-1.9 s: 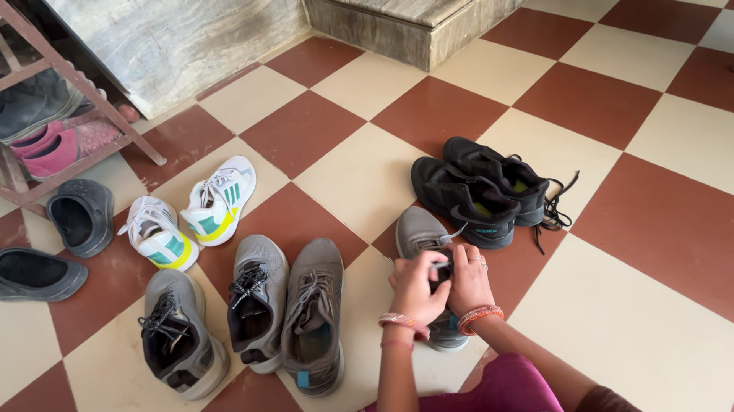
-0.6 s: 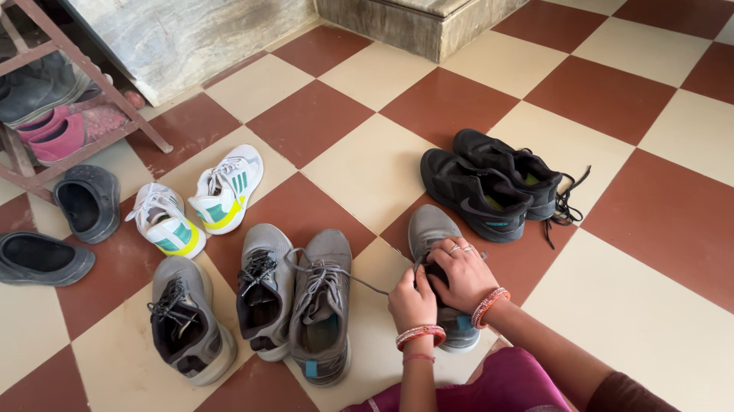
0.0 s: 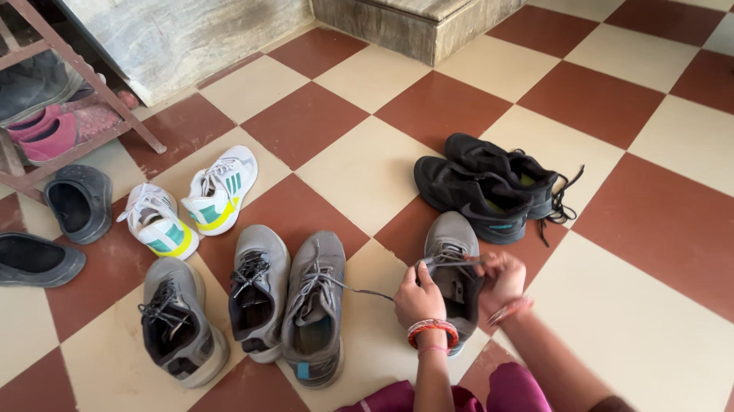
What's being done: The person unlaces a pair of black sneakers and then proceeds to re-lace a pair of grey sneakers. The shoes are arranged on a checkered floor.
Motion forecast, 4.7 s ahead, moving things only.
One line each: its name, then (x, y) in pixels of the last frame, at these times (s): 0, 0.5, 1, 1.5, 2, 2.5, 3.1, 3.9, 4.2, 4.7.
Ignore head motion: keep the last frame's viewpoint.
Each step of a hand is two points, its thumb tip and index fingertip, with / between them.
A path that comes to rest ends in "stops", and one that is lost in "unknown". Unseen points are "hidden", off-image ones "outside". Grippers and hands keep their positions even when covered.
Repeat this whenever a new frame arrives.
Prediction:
grey sneaker with blue heel tab: (452, 280) (461, 283) (454, 282) (458, 284) (458, 280) (461, 278) (460, 278) (468, 276) (456, 272) (461, 275)
left hand: (420, 264)/(420, 268) (429, 266)/(428, 271) (417, 266)/(414, 270) (430, 272)/(426, 270) (432, 267)/(427, 267) (437, 268)/(434, 266) (434, 267)/(429, 268) (443, 266)/(442, 266) (429, 260)/(424, 257) (466, 261)/(427, 240)
right hand: (488, 256)/(494, 267) (438, 270)/(439, 278) (505, 235)/(502, 244) (437, 280)/(444, 277) (481, 260)/(480, 276) (456, 266)/(470, 271) (482, 285)/(480, 300) (499, 257)/(503, 281) (529, 268)/(528, 292) (431, 218)/(427, 227)

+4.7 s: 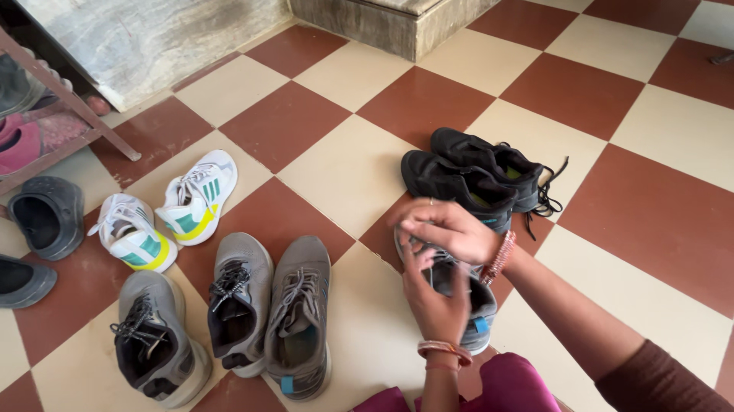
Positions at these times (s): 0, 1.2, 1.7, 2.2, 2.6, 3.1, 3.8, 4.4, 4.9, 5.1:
grey sneaker with blue heel tab: (448, 279) (447, 280) (445, 282) (444, 283) (432, 291) (430, 290) (428, 290) (424, 294) stops
left hand: (453, 265)/(412, 244) (456, 260)/(444, 248) (455, 267)/(448, 265) (431, 264)/(437, 283) (434, 251)/(419, 254) (416, 256)/(418, 264) (435, 265)/(426, 266) (416, 258)/(416, 273) (419, 258)/(419, 271) (411, 242)/(414, 258)
right hand: (414, 222)/(411, 232) (461, 270)/(477, 245) (460, 270)/(473, 254) (461, 272)/(465, 264) (449, 275)/(445, 266) (452, 277)/(445, 267) (458, 279)/(452, 274) (450, 286)/(438, 279) stops

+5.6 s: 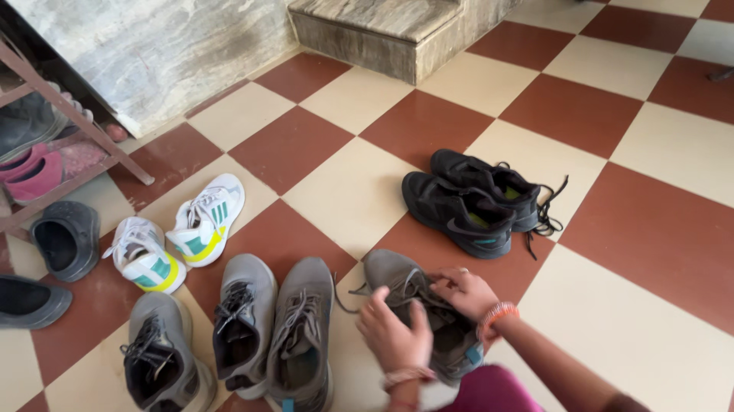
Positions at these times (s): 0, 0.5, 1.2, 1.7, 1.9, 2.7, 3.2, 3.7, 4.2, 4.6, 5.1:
grey sneaker with blue heel tab: (421, 312) (413, 305) (401, 307) (410, 300) (408, 302) (407, 291) (408, 291) (411, 291) (414, 290) (413, 286) (410, 285)
left hand: (414, 300)/(385, 287) (425, 316)/(413, 312) (428, 315)/(408, 319) (430, 302)/(413, 307) (433, 300)/(412, 311) (421, 295)/(412, 296) (422, 299)/(414, 298) (426, 304)/(417, 301) (423, 292)/(416, 295) (429, 290)/(416, 291) (419, 287)/(408, 284)
right hand: (436, 288)/(431, 273) (442, 272)/(441, 278) (432, 280)/(441, 286) (445, 285)/(442, 291) (452, 260)/(448, 269) (427, 290)/(432, 276) (468, 307)/(463, 305) (471, 291)/(491, 310) (435, 294)/(441, 290) (476, 291)/(471, 302) (474, 308)/(487, 334)

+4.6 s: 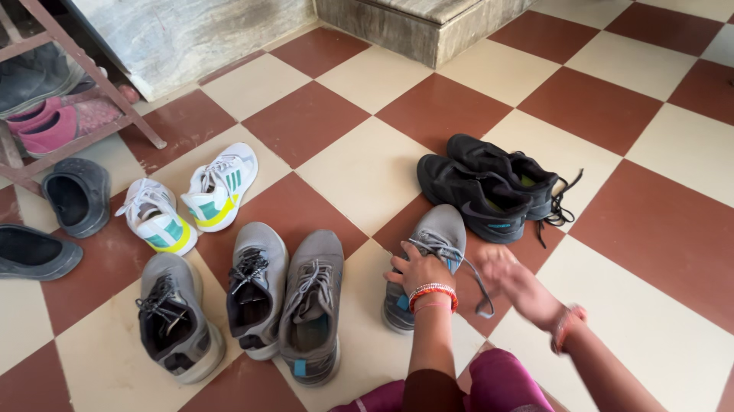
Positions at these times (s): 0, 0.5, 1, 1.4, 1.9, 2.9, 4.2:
left hand: (442, 271)/(428, 271) (432, 268)/(420, 265) (434, 256)/(419, 262) (443, 247)/(409, 237) (415, 236)/(392, 220) (411, 255)/(396, 236) (410, 253)/(403, 258)
right hand: (491, 273)/(485, 284) (485, 290)/(496, 316) (447, 222)/(448, 232) (406, 148)/(394, 154) (427, 253)/(433, 234) (420, 291)/(425, 253) (417, 258)/(419, 253)

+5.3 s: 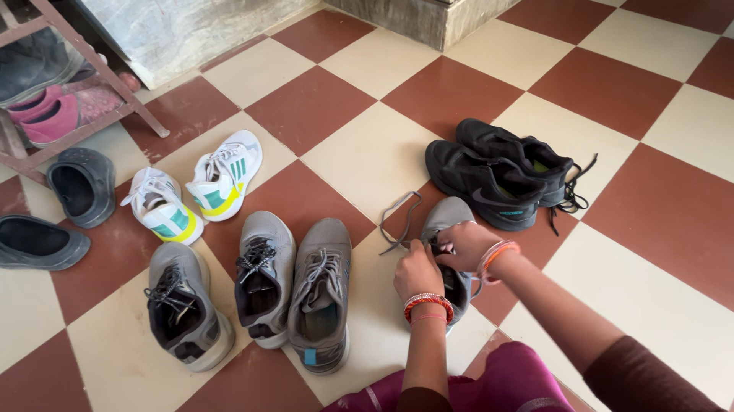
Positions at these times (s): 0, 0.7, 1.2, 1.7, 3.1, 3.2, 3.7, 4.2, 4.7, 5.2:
grey sneaker with blue heel tab: (443, 263) (450, 268) (456, 270) (457, 269) stops
left hand: (429, 247)/(421, 255) (433, 241)/(427, 258) (435, 242)/(428, 257) (437, 244)/(432, 257) stops
right hand: (442, 253)/(447, 249) (466, 272)/(466, 272) (491, 239)/(501, 251) (446, 256)/(453, 256) (450, 256)/(458, 238) (443, 256)/(443, 245) (495, 246)/(495, 253) (452, 257)/(464, 249) (460, 265)/(468, 268) (476, 234)/(476, 245)

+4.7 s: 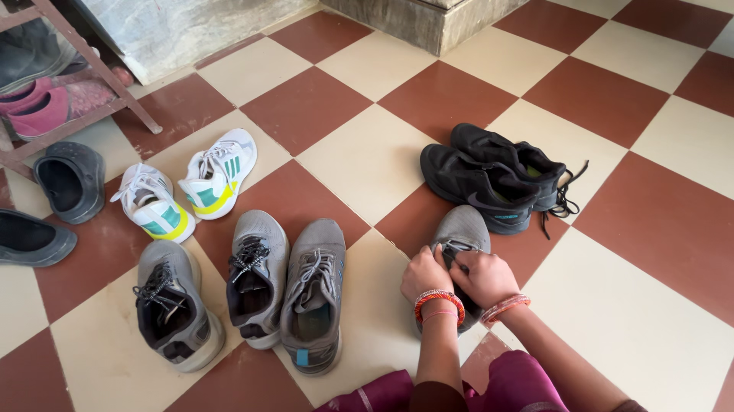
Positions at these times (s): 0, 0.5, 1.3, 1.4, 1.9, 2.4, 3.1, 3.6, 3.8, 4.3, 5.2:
grey sneaker with blue heel tab: (456, 271) (454, 268) (458, 267) (458, 268) (453, 266) (453, 267) (460, 268) (469, 271) (468, 271) (466, 275) (438, 261)
left hand: (438, 246)/(433, 261) (436, 245)/(431, 259) (441, 245)/(432, 258) (441, 245)/(431, 257) (444, 246)/(430, 255) (475, 263)/(453, 253) (470, 265)/(461, 264) (482, 268)/(468, 267) (479, 273)/(471, 262) (481, 272)/(464, 269) (443, 255)/(437, 253)
right hand: (454, 267)/(462, 271) (471, 237)/(471, 248) (492, 253)/(492, 246) (493, 239)/(496, 238) (472, 237)/(474, 233) (465, 244)/(465, 242) (464, 248)/(472, 245) (475, 248)/(478, 244) (474, 249)/(477, 237) (481, 265)/(479, 256) (462, 244)/(462, 245)

